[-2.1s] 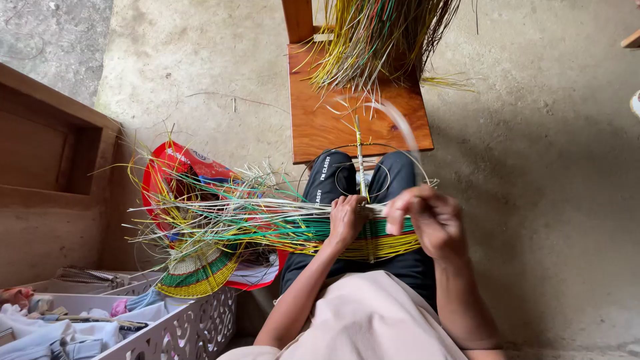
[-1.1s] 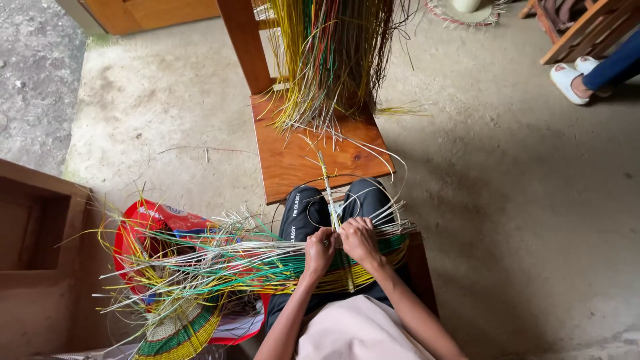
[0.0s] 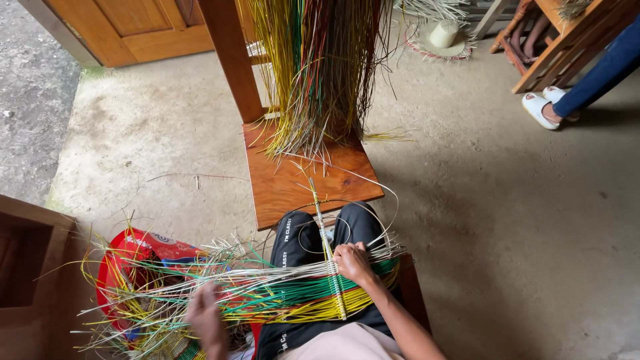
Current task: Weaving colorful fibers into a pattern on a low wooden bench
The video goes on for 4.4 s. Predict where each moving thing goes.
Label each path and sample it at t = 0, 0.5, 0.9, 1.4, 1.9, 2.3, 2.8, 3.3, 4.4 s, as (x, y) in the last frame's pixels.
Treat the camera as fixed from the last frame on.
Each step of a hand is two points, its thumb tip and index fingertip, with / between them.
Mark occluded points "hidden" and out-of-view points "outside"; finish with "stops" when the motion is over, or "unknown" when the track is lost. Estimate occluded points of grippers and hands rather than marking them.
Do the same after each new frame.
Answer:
white fiber strand: (396, 210) (394, 208) (395, 209) (381, 179) (381, 179) hidden hidden hidden hidden
white fiber strand: hidden hidden hidden hidden (319, 140) (341, 167) (437, 204) (371, 236) (299, 225)
left hand: (211, 286)/(215, 282) (282, 271)/(281, 262) (325, 264)/(323, 268) (324, 256)/(326, 251) (311, 231)/(313, 227) (350, 200)/(354, 194) (309, 254)/(310, 254) (306, 254)/(309, 255) (295, 242)/(301, 242)
right hand: (335, 258)/(337, 262) (334, 258)/(337, 261) (337, 244)/(339, 250) (336, 161)/(333, 162) (334, 134)/(336, 140) (354, 194)/(354, 200) (513, 202)/(510, 197) (315, 249)/(311, 250) (306, 251)/(301, 242)

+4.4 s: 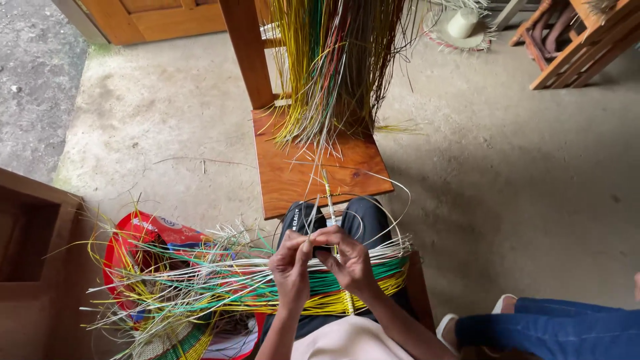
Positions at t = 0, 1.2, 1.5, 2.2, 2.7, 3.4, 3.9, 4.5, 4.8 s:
white fiber strand: (312, 225) (317, 244) (306, 248) (368, 224) (359, 228) (360, 232) (374, 243) (371, 250) (368, 249)
left hand: (308, 243)/(314, 243) (307, 252)/(311, 247) (259, 267)/(263, 268) (314, 232)/(320, 234) (315, 217)/(324, 221) (376, 280)/(374, 272) (340, 258)/(344, 261) stops
right hand: (319, 253)/(315, 244) (320, 255)/(316, 253) (339, 236)/(336, 240) (377, 228)/(374, 212) (425, 226)/(423, 220) (354, 226)/(347, 220) (358, 251)/(354, 250) (353, 256)/(350, 254) (350, 259)/(347, 257)

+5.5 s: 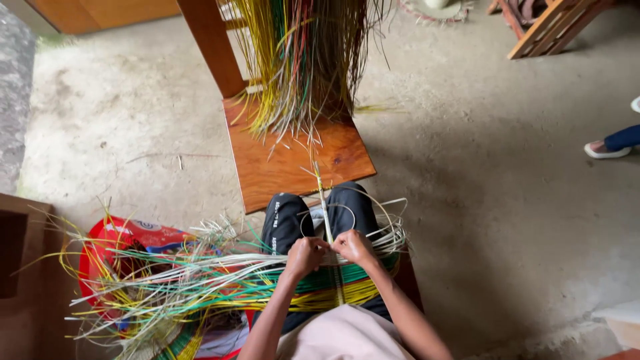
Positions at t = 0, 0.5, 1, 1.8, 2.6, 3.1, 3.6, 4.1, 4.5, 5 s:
green, yellow and white fiber weaving: (336, 276) (335, 270) (331, 271) (321, 268) (324, 273) stops
white fiber strand: (360, 236) (279, 245) (323, 245) (239, 256) (360, 260) (416, 246) (368, 202) (326, 209) (317, 212) (293, 202)
left hand: (324, 250)/(329, 247) (162, 226)/(158, 227) (316, 242)/(310, 254) (102, 265)/(110, 257) (339, 219)/(344, 228) (349, 237)/(350, 245) (355, 267)/(361, 254) (315, 185)/(331, 181) (304, 182)/(317, 192) (313, 237)/(310, 186)
right hand: (335, 244)/(333, 249) (331, 243)/(332, 246) (325, 241)/(330, 245) (336, 241)/(335, 232) (355, 255)/(342, 254) (431, 199)/(420, 199) (368, 220)/(360, 236) (340, 248)/(336, 264) (337, 254)/(332, 230) (320, 224)/(315, 226)

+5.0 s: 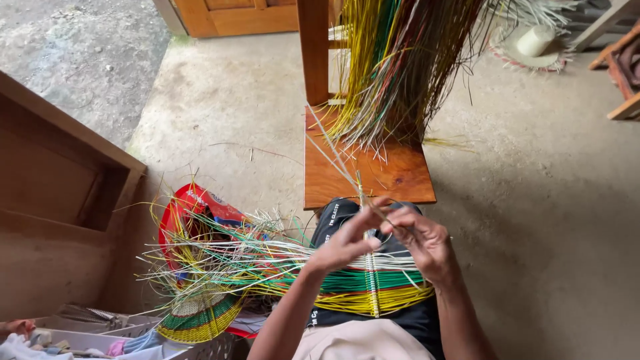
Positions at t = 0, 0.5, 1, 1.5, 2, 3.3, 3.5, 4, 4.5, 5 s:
green, yellow and white fiber weaving: (372, 282) (372, 282) (372, 282) (369, 287) (368, 281) (368, 283) (369, 288) (375, 281) (376, 284) (377, 262)
white fiber strand: (370, 205) (372, 206) (359, 230) (378, 235) (430, 213) (465, 227) (463, 239) (473, 236) hidden hidden
left hand: (381, 241)/(387, 195) (387, 235)/(397, 249) (329, 198)/(348, 196) (360, 253)/(370, 247) (357, 255)/(354, 259) (236, 256)/(202, 260) (345, 252)/(342, 252) (370, 255)/(364, 258) (374, 261)/(370, 263) (357, 243)/(358, 243)
right hand: (392, 230)/(385, 232) (390, 221)/(379, 219) (379, 249)/(372, 250) (400, 254)/(391, 263) (447, 212)/(460, 200) (370, 256)/(374, 262) (370, 258)/(375, 263) (446, 244)/(448, 251) (415, 190)/(411, 191) (389, 143)/(389, 143)

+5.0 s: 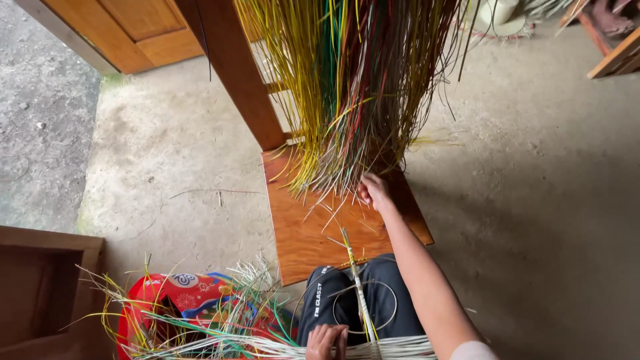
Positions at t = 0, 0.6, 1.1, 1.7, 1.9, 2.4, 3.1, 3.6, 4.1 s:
green, yellow and white fiber weaving: (374, 350) outside stops
white fiber strand: (362, 178) (390, 252) (520, 346) (334, 334) (391, 342) outside (444, 322) (401, 341) (424, 305)
left hand: (346, 327)/(348, 325) (415, 332)/(423, 321) (324, 345)/(326, 343) outside outside (297, 348)/(305, 345) (288, 349)/(297, 349) outside (313, 348)/(318, 350)
right hand: (360, 175)/(360, 175) (389, 275)/(388, 275) outside outside (412, 304)/(411, 302) (510, 296)/(522, 289) (484, 290)/(487, 281) (427, 315)/(416, 322) unknown

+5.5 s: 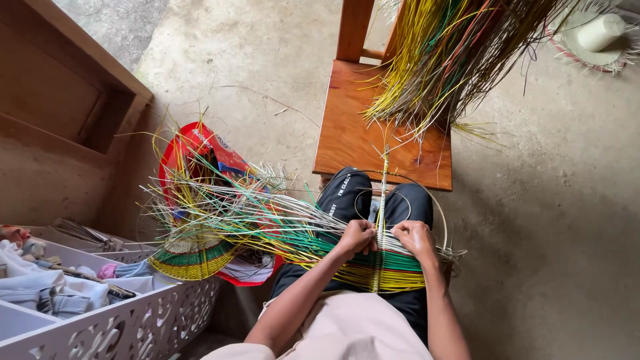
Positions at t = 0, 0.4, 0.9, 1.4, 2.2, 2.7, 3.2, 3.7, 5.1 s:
white fiber strand: (388, 231) (385, 234) (384, 233) (339, 218) (353, 208) (357, 208) (386, 204) (370, 209) (387, 222)
left hand: (377, 230)/(379, 230) (377, 232)/(378, 233) (379, 232)/(380, 232) (295, 197)/(292, 184) (374, 221)/(374, 226) (336, 184)/(343, 186) (384, 208)/(394, 204) (365, 192)/(370, 203) (371, 168)/(384, 170)
right hand: (393, 231)/(391, 230) (391, 231)/(388, 231) (388, 231)/(385, 231) (389, 231)/(386, 232) (387, 228)/(385, 230) (395, 233)/(392, 226) (392, 243)/(382, 243) (373, 247)/(377, 262) (410, 266)/(411, 279)

